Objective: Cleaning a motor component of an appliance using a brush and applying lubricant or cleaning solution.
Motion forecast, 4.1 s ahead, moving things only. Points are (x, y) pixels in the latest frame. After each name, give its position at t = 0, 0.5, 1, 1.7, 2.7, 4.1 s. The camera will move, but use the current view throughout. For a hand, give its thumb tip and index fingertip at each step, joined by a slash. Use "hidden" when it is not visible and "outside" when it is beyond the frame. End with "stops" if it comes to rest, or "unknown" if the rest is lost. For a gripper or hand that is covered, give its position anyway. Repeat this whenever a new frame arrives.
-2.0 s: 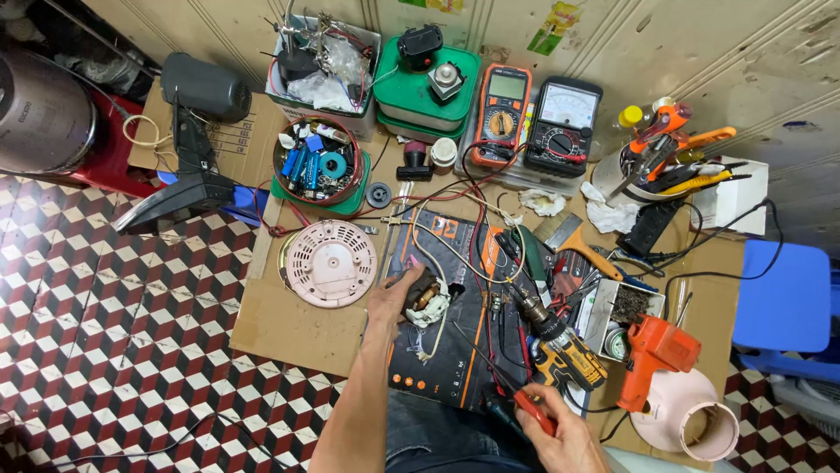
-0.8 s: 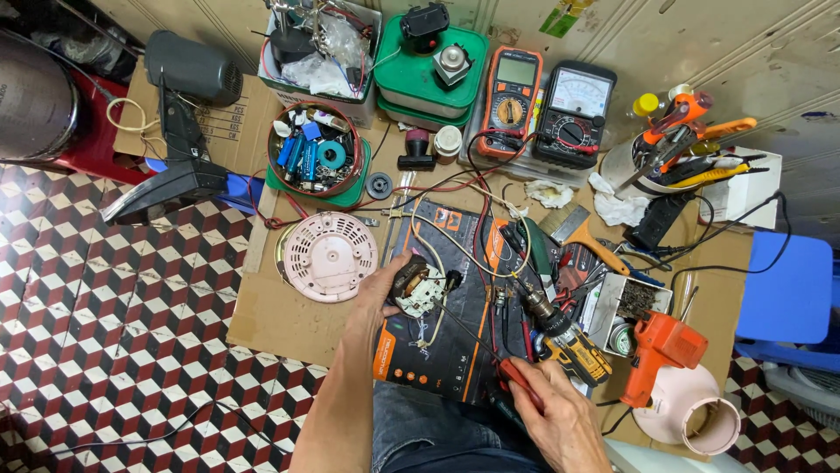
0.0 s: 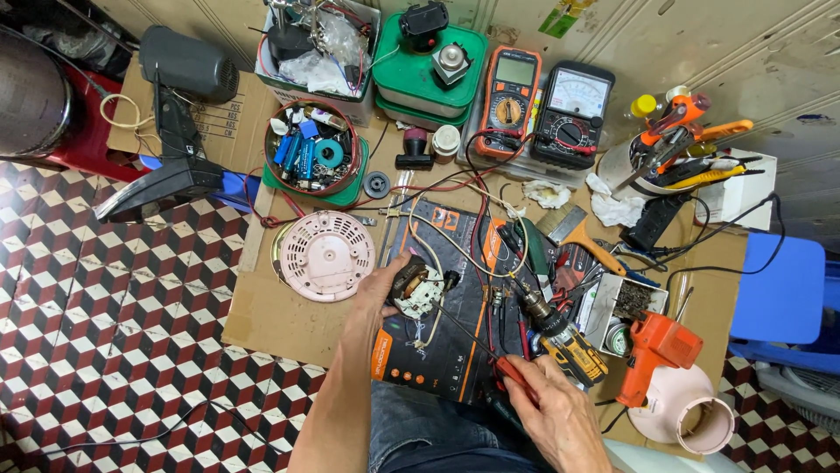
red-handled screwdriver: (500, 360) (502, 364) (502, 364) (502, 364) (504, 365) (492, 381)
right hand: (510, 383)/(510, 355) (512, 387)/(515, 362) (508, 378)/(511, 364) (508, 379)/(515, 364) (510, 382)/(516, 362) (495, 407)/(494, 379)

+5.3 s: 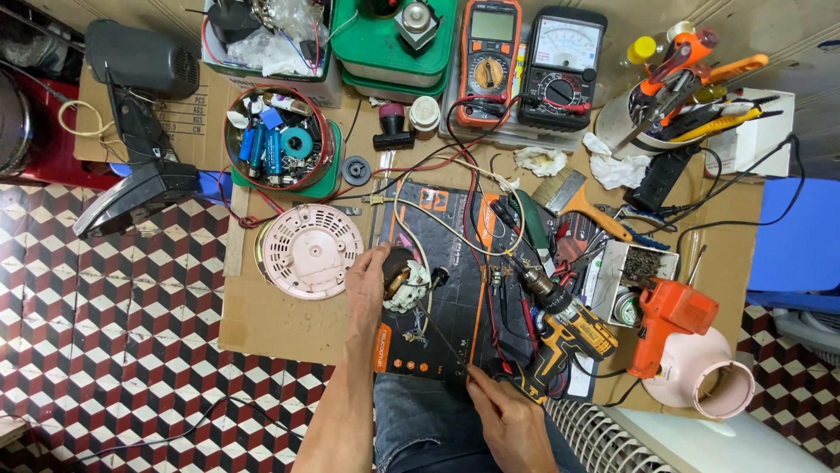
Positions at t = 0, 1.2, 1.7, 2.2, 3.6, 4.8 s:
red-handled screwdriver: (470, 369) (490, 351) (487, 336) (483, 337) (481, 345) (494, 365)
right hand: (475, 390)/(474, 361) (489, 360)/(501, 362) (478, 334)/(492, 345) (470, 336)/(487, 343) (461, 318)/(462, 339) (505, 383)/(503, 358)

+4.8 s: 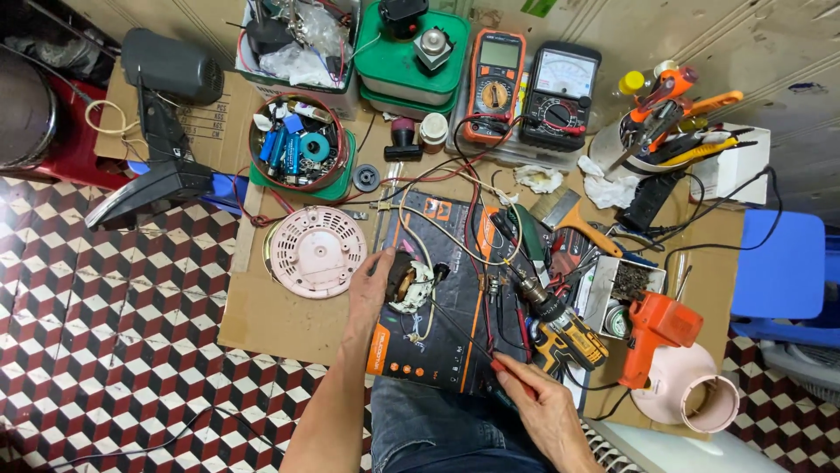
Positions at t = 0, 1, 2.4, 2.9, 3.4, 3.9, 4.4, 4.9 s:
electric motor with black round housing: (408, 282) (408, 283) (409, 284) (406, 285) (406, 286) (402, 284) (409, 284) (421, 296)
red-handled screwdriver: (493, 363) (499, 350) (501, 349) (498, 354) (498, 356) (496, 361) (486, 333) (511, 362)
left hand: (389, 252)/(393, 255) (388, 253)/(393, 257) (389, 255)/(392, 257) (388, 255)/(391, 256) (389, 256)/(392, 257) (369, 259)/(386, 253) (388, 262)/(391, 253) (394, 274)/(401, 273)
right hand: (504, 380)/(502, 357) (512, 366)/(507, 348) (504, 350)/(510, 367) (497, 359)/(512, 370) (490, 362)/(505, 367) (486, 356)/(496, 369) (470, 335)/(481, 345) (496, 350)/(496, 364)

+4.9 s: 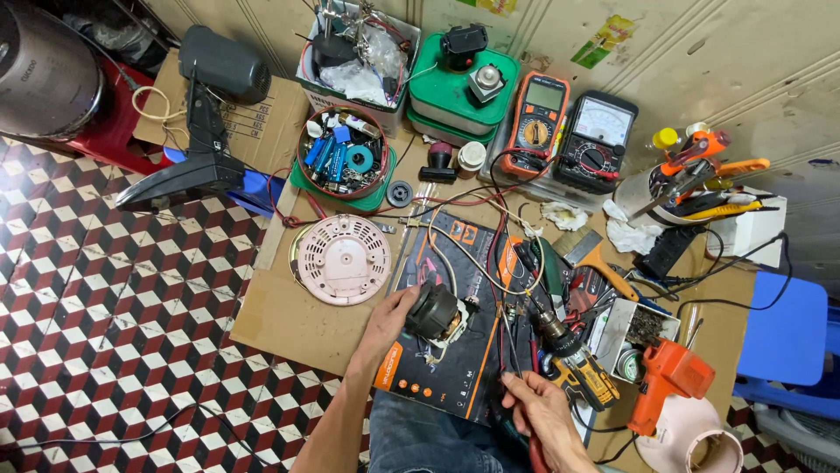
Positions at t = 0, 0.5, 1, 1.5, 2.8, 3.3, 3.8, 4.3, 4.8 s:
red-handled screwdriver: (522, 390) (465, 372) (450, 374) (465, 311) stops
small black ribbed coupling disc: (413, 305) (415, 303) (407, 303) (416, 305) (412, 302) (409, 298) (409, 290) (402, 286) (397, 282)
left hand: (414, 291)/(418, 291) (414, 297)/(412, 296) (404, 286)/(407, 294) (417, 292)/(412, 303) (414, 292)/(414, 301) (404, 274)/(409, 290) (406, 268)/(406, 283) (380, 297)/(386, 288) (442, 302)/(419, 302)
right hand: (507, 376)/(506, 391) (462, 339)/(458, 339) (462, 334)/(450, 339) (430, 327)/(453, 329) (426, 325)/(448, 328) (429, 324)/(449, 327) (425, 324)/(456, 329) (427, 322)/(451, 327) (440, 339)/(459, 330)

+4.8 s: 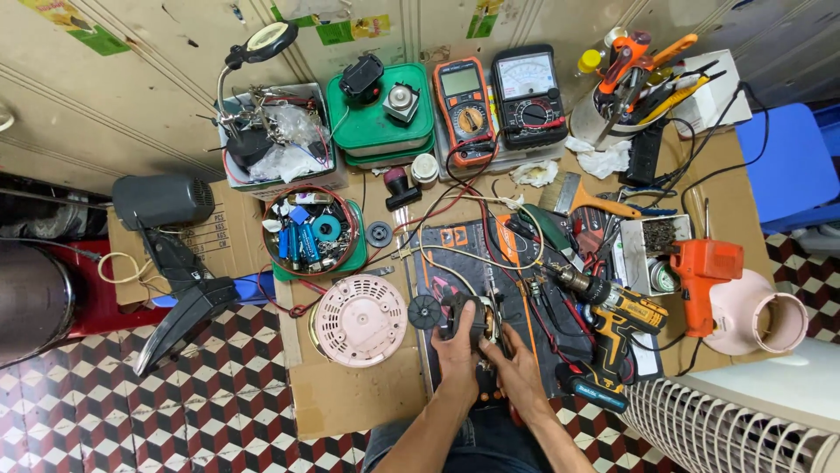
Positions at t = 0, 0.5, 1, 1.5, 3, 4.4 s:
electric motor with black round housing: (466, 322) (470, 323) (478, 339) (500, 347) (494, 310) (478, 345)
paintbrush with orange handle: (587, 198) (587, 198) (587, 198) (587, 198) (577, 199) (570, 350)
left hand: (468, 308)/(449, 315) (490, 328)/(436, 315) (503, 368)/(441, 302) (529, 389)/(470, 309) (538, 323)/(448, 273) (512, 387)/(443, 298)
right hand: (483, 342)/(496, 323) (536, 375)/(535, 355) (533, 326)/(551, 301) (543, 347)/(521, 312) (584, 185)/(582, 200) (557, 361)/(577, 358)

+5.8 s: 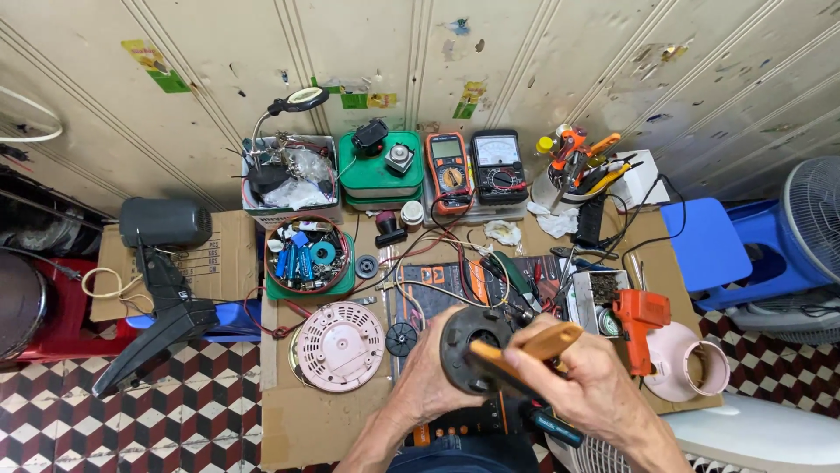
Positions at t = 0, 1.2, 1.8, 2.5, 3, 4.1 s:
electric motor with black round housing: (475, 349) (461, 346) (435, 329) (439, 334) (435, 331) (427, 330)
paintbrush with orange handle: (517, 359) (499, 304) (510, 352) (510, 351) (527, 357) (549, 336)
left hand: (491, 397)/(464, 308) (479, 374)/(439, 306) (461, 359)/(411, 294) (459, 375)/(424, 298) (461, 366)/(417, 295) (457, 373)/(431, 316)
right hand: (514, 359)/(516, 354) (498, 294)/(501, 292) (510, 341)/(508, 350) (507, 345)/(511, 349) (520, 355)/(516, 352) (569, 327)/(558, 323)

